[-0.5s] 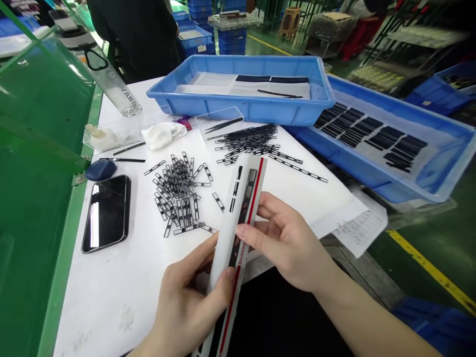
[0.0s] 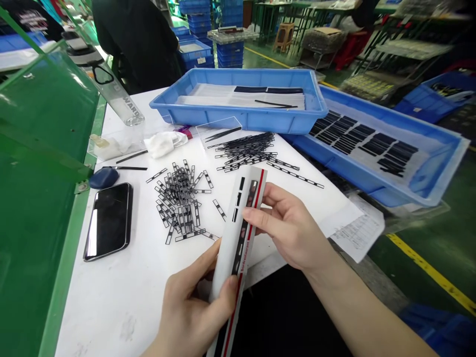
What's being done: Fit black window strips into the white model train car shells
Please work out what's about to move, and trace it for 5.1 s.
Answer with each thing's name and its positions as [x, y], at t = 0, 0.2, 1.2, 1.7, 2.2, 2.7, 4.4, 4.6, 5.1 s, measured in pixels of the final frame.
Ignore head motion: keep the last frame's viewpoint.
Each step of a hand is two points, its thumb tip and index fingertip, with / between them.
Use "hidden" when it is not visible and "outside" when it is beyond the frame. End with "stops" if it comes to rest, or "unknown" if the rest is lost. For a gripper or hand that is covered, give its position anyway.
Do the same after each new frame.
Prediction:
white train car shell with red stripe: [231, 273] [236, 275] hidden hidden [225, 253] [216, 266] [216, 265] [228, 257] [223, 256]
long black window frame strip: [245, 228] [249, 233] hidden hidden [232, 229] [234, 217] hidden hidden hidden
long solid black strip: hidden hidden [280, 89] [269, 100] [300, 109] [254, 214] [235, 218] [242, 216] [232, 218]
right hand: [242, 212]/[240, 198] [253, 201]/[249, 194] [283, 78]/[282, 98] [265, 98]/[267, 96] [275, 125]/[279, 124] [246, 230]/[247, 220] [255, 223]/[256, 202] [221, 266]/[225, 238] [213, 261]/[212, 249]

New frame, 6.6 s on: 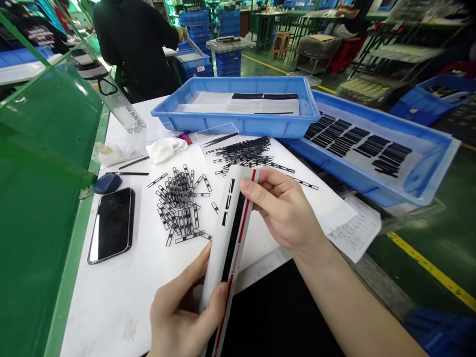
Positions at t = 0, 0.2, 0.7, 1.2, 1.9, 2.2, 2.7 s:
white train car shell with red stripe: [225, 273] [234, 278] [239, 298] [236, 296] [236, 297] [235, 294] [220, 274]
long solid black strip: [234, 233] [240, 242] [236, 266] [229, 262] [227, 264] [223, 258] [199, 238]
left hand: [221, 276]/[210, 247] [231, 285]/[216, 247] [238, 285]/[239, 250] [237, 287]/[234, 253] [238, 290]/[225, 244] [231, 277]/[218, 241] [219, 265]/[203, 240]
right hand: [237, 182]/[239, 186] [234, 196]/[236, 199] [231, 242]/[230, 238] [223, 253]/[221, 244] [223, 278]/[224, 271] [220, 280]/[212, 258] [227, 293]/[224, 295]

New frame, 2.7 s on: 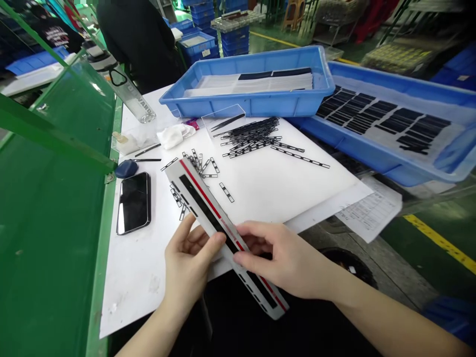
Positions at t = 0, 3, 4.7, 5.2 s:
white train car shell with red stripe: hidden outside [286, 200] [316, 216]
left hand: [225, 231]/[210, 212] outside [197, 202]/[239, 206] [231, 236]/[238, 214]

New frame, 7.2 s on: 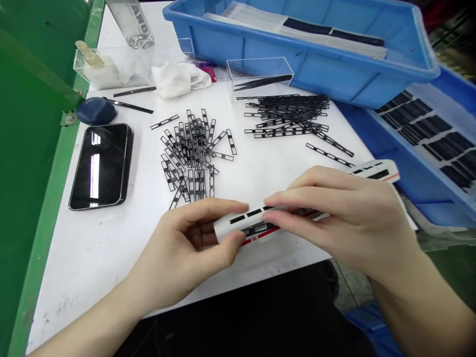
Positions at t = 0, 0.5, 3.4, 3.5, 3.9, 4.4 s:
white train car shell with red stripe: [309, 203] [305, 204] hidden [285, 192] [303, 187] [302, 187]
short black window frame strip: [258, 229] [257, 228] hidden [248, 215] [259, 210] hidden
short solid black strip: hidden hidden [380, 208] [326, 216] [280, 220] [256, 218]
right hand: [268, 211]/[268, 210] [272, 215]/[267, 199] [440, 229]/[380, 221] [352, 213]/[323, 206] [291, 216]/[294, 197] [277, 214]/[278, 202]

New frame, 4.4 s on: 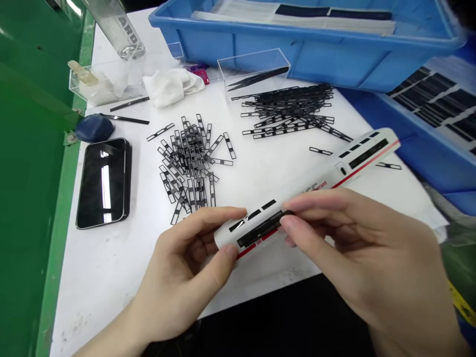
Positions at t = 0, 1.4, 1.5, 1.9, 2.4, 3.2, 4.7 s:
white train car shell with red stripe: [309, 193] [353, 170] [359, 177] [334, 154] [336, 156] [362, 145] [364, 206]
short solid black strip: [260, 229] [254, 235] [254, 236] [245, 228] [249, 227] [248, 241] [232, 274]
left hand: [239, 239]/[248, 216] [236, 249]/[230, 220] [237, 250]/[231, 221] [231, 241]/[225, 214] [236, 246]/[234, 214] [236, 253]/[226, 220] [243, 263]/[247, 235]
right hand: [283, 223]/[283, 211] [237, 240]/[239, 215] [236, 241]/[238, 217] [227, 237]/[234, 215] [231, 238]/[239, 222] [256, 221]/[256, 209] [260, 286]/[254, 308]

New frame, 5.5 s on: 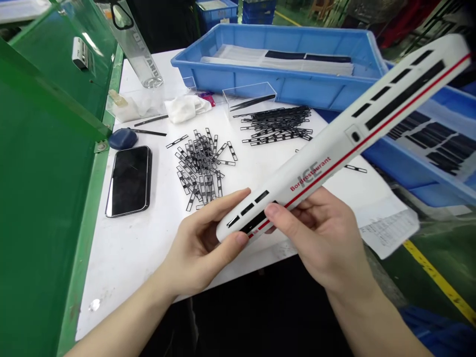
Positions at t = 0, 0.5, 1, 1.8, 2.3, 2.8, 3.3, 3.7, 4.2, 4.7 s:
white train car shell with red stripe: [327, 156] [310, 149] [305, 131] [421, 21] [267, 222] [250, 234] [242, 235] [235, 236] [237, 239] [264, 223]
short solid black strip: [258, 219] [255, 209] [251, 205] hidden hidden hidden hidden hidden hidden hidden
long black window frame strip: [346, 166] [346, 166] [346, 166] [346, 166] [346, 166] [346, 166] [356, 103] [279, 183] [284, 191] [314, 163]
left hand: [251, 233]/[257, 193] [247, 232]/[248, 185] [244, 231]/[245, 183] [190, 197]/[224, 185] [192, 254]/[212, 223] unknown
right hand: [261, 208]/[264, 201] [252, 205]/[261, 179] [232, 227]/[236, 199] [410, 193]/[399, 193] [365, 185]/[350, 189] [339, 174]/[333, 166] [345, 141]/[334, 149] [298, 198]/[290, 207] [279, 202]/[287, 203] [317, 173]/[319, 161]

